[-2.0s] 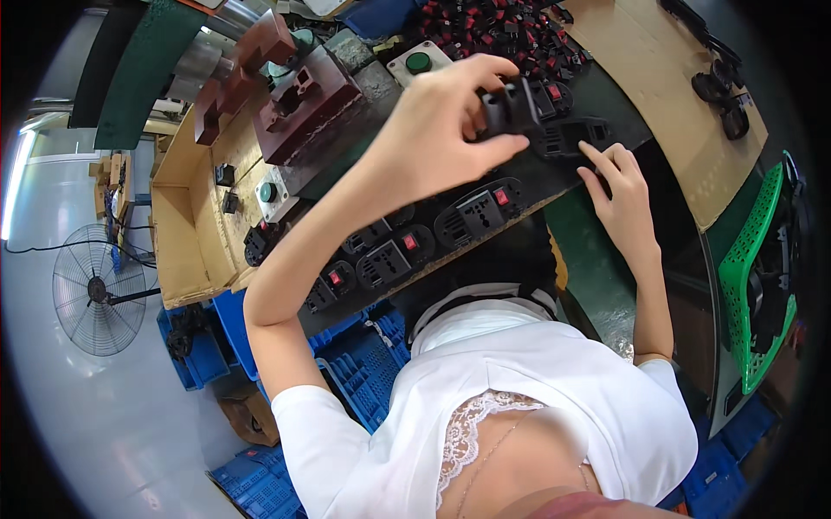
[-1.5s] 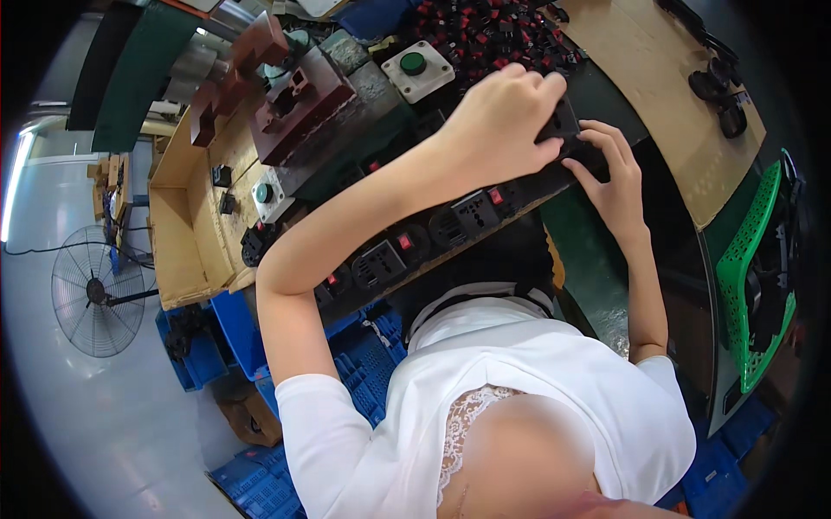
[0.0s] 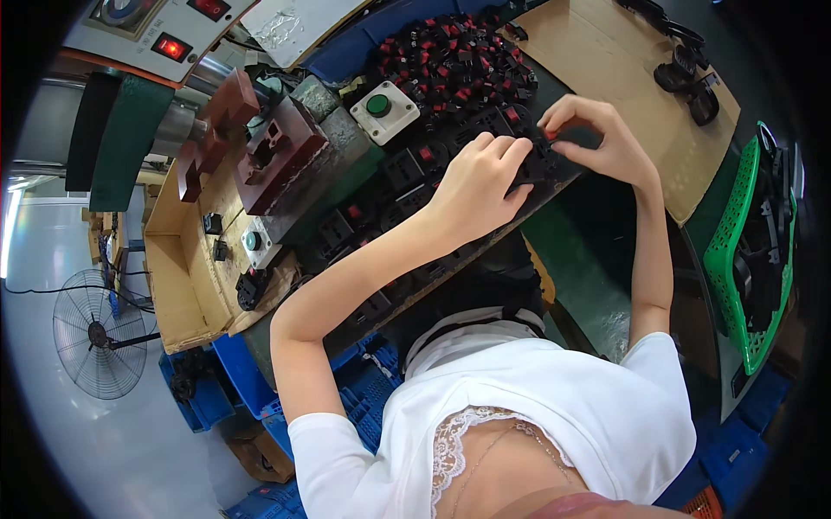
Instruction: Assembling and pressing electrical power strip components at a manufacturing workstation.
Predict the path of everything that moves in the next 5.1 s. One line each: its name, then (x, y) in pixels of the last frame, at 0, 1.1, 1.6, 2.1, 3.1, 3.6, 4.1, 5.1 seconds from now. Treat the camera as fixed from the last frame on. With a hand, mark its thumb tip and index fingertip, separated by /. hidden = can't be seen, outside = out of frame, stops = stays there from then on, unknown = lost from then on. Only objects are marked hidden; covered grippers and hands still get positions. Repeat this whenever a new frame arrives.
black oval power strip faceplate: (530, 160) (510, 165) stops
red rocker switch: (549, 132) (536, 148) stops
black oval power strip faceplate: hidden hidden hidden (721, 79) (664, 73) (556, 40) (236, 378) (262, 371)
black socket module: (221, 250) (221, 250) (221, 250) (235, 233) (219, 287) (239, 345) (276, 376) (283, 348)
left hand: (525, 188)/(528, 151) (468, 158)/(458, 138) (211, 279)/(202, 274) (229, 259)/(218, 230) (230, 298)/(190, 274) (251, 355)/(197, 331) (260, 389)/(253, 364) (289, 364)/(265, 353)
right hand: (561, 148)/(558, 135) (551, 151)/(539, 138) (570, 135)/(555, 126) (705, 100)/(715, 97) (657, 95)/(669, 73) (544, 55)/(556, 28) (290, 357)/(242, 345) (304, 280)/(280, 278)

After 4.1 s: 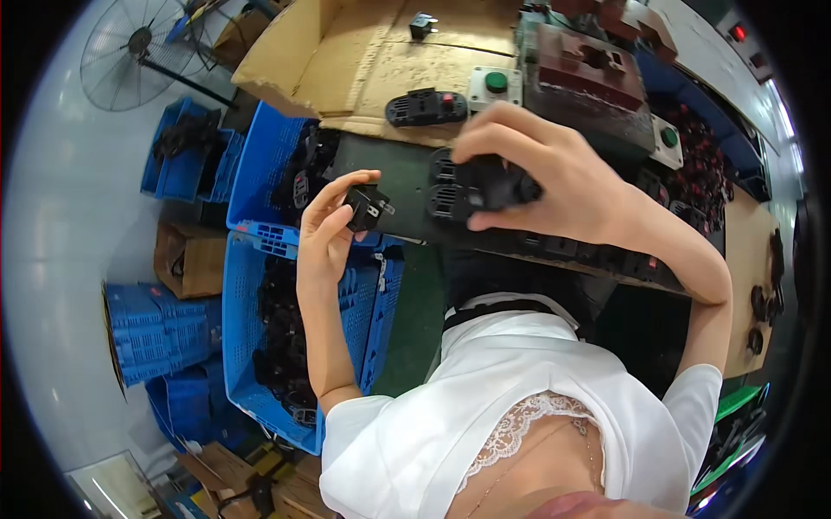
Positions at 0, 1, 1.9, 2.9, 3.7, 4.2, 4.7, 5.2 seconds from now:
black oval power strip faceplate: (491, 184) (371, 189) (375, 184) (367, 193) (374, 185) stops
black socket module: (366, 208) (368, 189) (371, 184) (364, 192) (372, 185) stops
red rocker switch: hidden hidden (730, 181) (622, 164) (393, 156) (399, 152) (393, 168) (396, 172)
left hand: (352, 207)/(363, 174) (372, 208)/(361, 175) (361, 204)/(353, 183) (368, 215)/(339, 167) (376, 208)/(343, 163) (380, 201)/(347, 156) (378, 204)/(346, 161) (379, 205)/(350, 164)
right hand: (486, 215)/(468, 152) (576, 174)/(570, 151) (733, 176)/(734, 163) (590, 143)/(573, 132) (402, 168)/(391, 152) (409, 163)/(407, 146) (409, 173)/(401, 162) (412, 175)/(399, 164)

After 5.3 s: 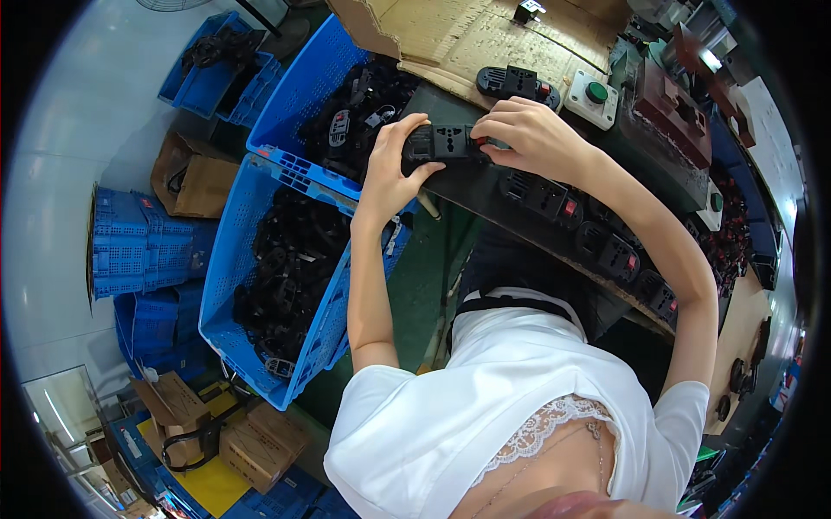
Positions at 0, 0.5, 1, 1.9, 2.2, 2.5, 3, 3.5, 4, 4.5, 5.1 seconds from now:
black oval power strip faceplate: (447, 143) (446, 142) (457, 142) (504, 149) stops
black oval power strip faceplate: hidden hidden hidden hidden hidden hidden (738, 377) (752, 385) (669, 95) (685, 106) (677, 103)
black socket module: (527, 12) (527, 12) (537, 11) (628, 248) (585, 193) (555, 181) (581, 202) (573, 188) (629, 92) (686, 97) (681, 95)
left hand: (438, 167)/(423, 114) (440, 166)/(421, 115) (447, 166)/(423, 108) (631, 283)/(628, 220) (578, 204)/(581, 151) (549, 179)/(544, 143) (574, 221)/(569, 166) (564, 209)/(560, 161) (617, 107)/(607, 67) (679, 109)/(679, 84) (665, 95)/(661, 66)
right hand: (488, 149)/(479, 136) (491, 145)/(486, 133) (524, 14)/outside (699, 302)/(726, 284) (746, 363)/(741, 372) (729, 344)/(725, 364) (728, 371)/(717, 387) (748, 379)/(750, 381) (673, 123)/(665, 92) (729, 199)/(734, 186) (726, 196)/(730, 194)

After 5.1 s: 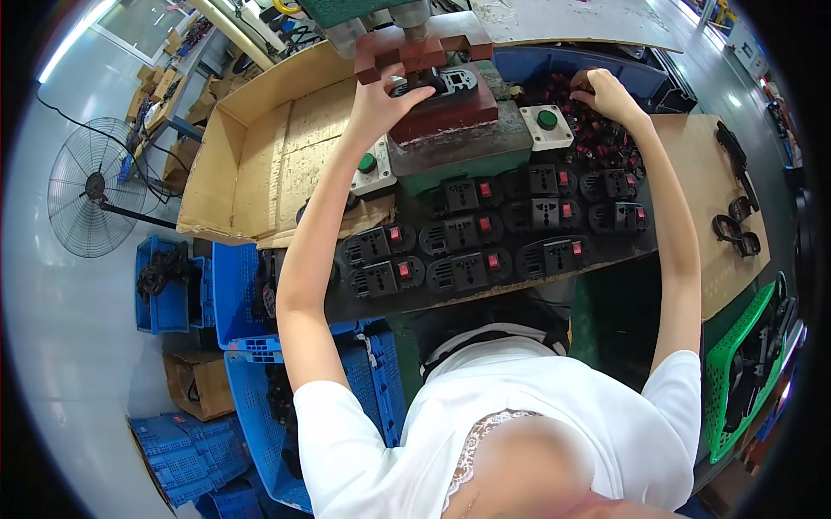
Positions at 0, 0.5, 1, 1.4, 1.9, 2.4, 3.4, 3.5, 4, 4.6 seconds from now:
black oval power strip faceplate: (441, 86) (440, 85) (434, 88) (434, 88) (434, 88) (434, 88) (434, 88) (434, 88) (434, 88) (446, 107)
black socket module: (426, 83) (426, 81) (432, 85) (432, 85) (432, 85) (432, 85) (432, 85) (432, 85) (432, 85) (442, 107)
red rocker switch: (578, 82) (538, 59) (476, 62) (463, 68) (465, 72) (466, 73) (458, 78) (458, 78) (458, 78) (474, 100)
left hand: (428, 90)/(410, 70) (438, 94)/(434, 68) (395, 119)/(391, 98) (375, 158)/(373, 155) (373, 164)/(370, 158) (373, 168)/(367, 163) (378, 171)/(358, 174) (378, 172)/(358, 175) (390, 106)/(376, 92) (443, 129)/(426, 85)
right hand: (575, 91)/(578, 85) (544, 70)/(532, 58) (475, 68)/(464, 47) (465, 79)/(458, 66) (467, 78)/(462, 68) (475, 76)/(468, 65) (550, 118)/(554, 109) (548, 118)/(551, 109) (598, 167)/(594, 159) (602, 257)/(606, 225)

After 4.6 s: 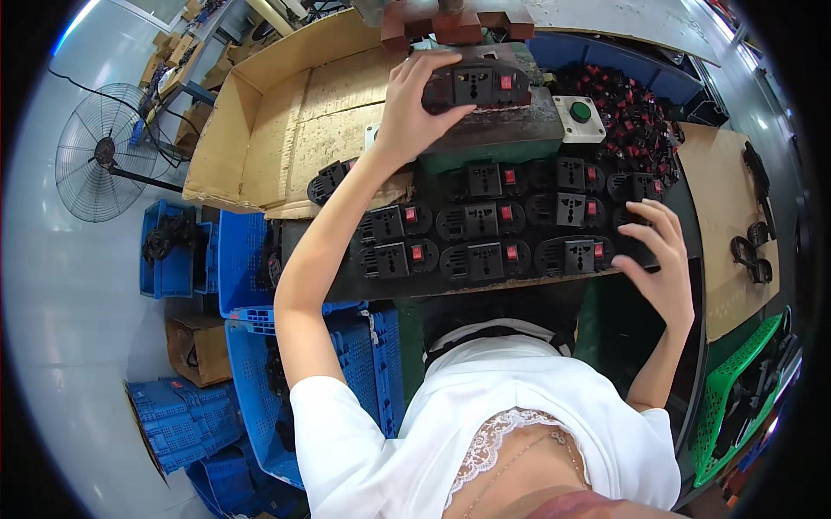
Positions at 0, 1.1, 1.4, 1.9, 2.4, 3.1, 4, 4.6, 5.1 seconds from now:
black oval power strip faceplate: (476, 86) (288, 229) (232, 267) hidden hidden hidden hidden hidden hidden
black socket module: (473, 86) (279, 238) (230, 270) hidden hidden hidden hidden hidden hidden
red rocker switch: (506, 82) (307, 209) (227, 248) hidden hidden hidden hidden hidden hidden
black socket panel with red switch: (575, 256) (607, 227) (505, 85) (475, 62) (469, 64) (468, 64) (467, 65) stops
left hand: (471, 109)/(457, 60) (306, 248)/(259, 220) (238, 274)/(207, 274) (321, 178)/(311, 157) (389, 149)/(391, 136) (391, 146)/(392, 139) (388, 148)/(390, 138) (430, 94)/(412, 68) (460, 93)/(441, 51)
right hand: (622, 263)/(630, 230) (619, 257)/(625, 211) (527, 110)/(527, 56) (499, 78)/(495, 36) (570, 104)/(567, 89) (502, 55)/(498, 46) (588, 121)/(598, 111) (599, 225)/(604, 176) (581, 235)/(582, 192)

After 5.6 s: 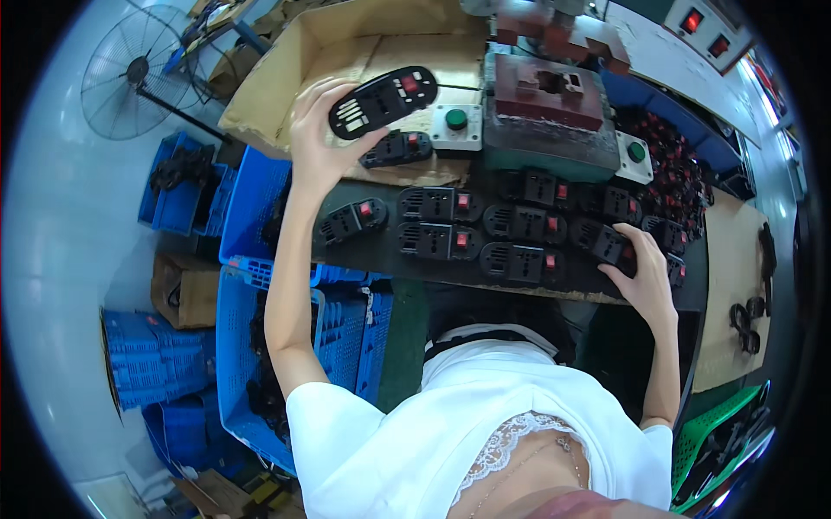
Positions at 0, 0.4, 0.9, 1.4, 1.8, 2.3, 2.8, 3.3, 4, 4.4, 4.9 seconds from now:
black socket panel with red switch: (382, 103) (269, 190) hidden hidden hidden hidden hidden hidden hidden hidden hidden
black socket panel with red switch: (604, 243) (610, 130) (550, 74) (549, 77) (549, 77) (549, 77) (549, 77) (537, 81) hidden hidden hidden
black socket panel with red switch: (612, 204) (612, 204) (612, 204) (612, 204) (612, 204) (612, 204) (617, 204) (618, 193) (543, 69) (553, 67) (552, 75)
left hand: (379, 129)/(356, 89) (253, 197)/(214, 167) (354, 135)/(345, 105) (447, 131)/(449, 117) (448, 131)/(456, 120) (457, 133)/(452, 121) (499, 92)/(487, 72) (523, 104)/(512, 57) (241, 200)/(208, 188) (375, 107)/(370, 82) (451, 130)/(453, 112)
right hand: (610, 269)/(621, 226) (624, 156)/(633, 114) (562, 96)/(547, 55) (616, 114)/(619, 92) (642, 167)/(647, 160) (636, 159)/(646, 156) (627, 211)/(644, 195) (618, 223)/(628, 179) (557, 85)/(559, 53) (559, 89)/(575, 42) (555, 99)/(563, 54)

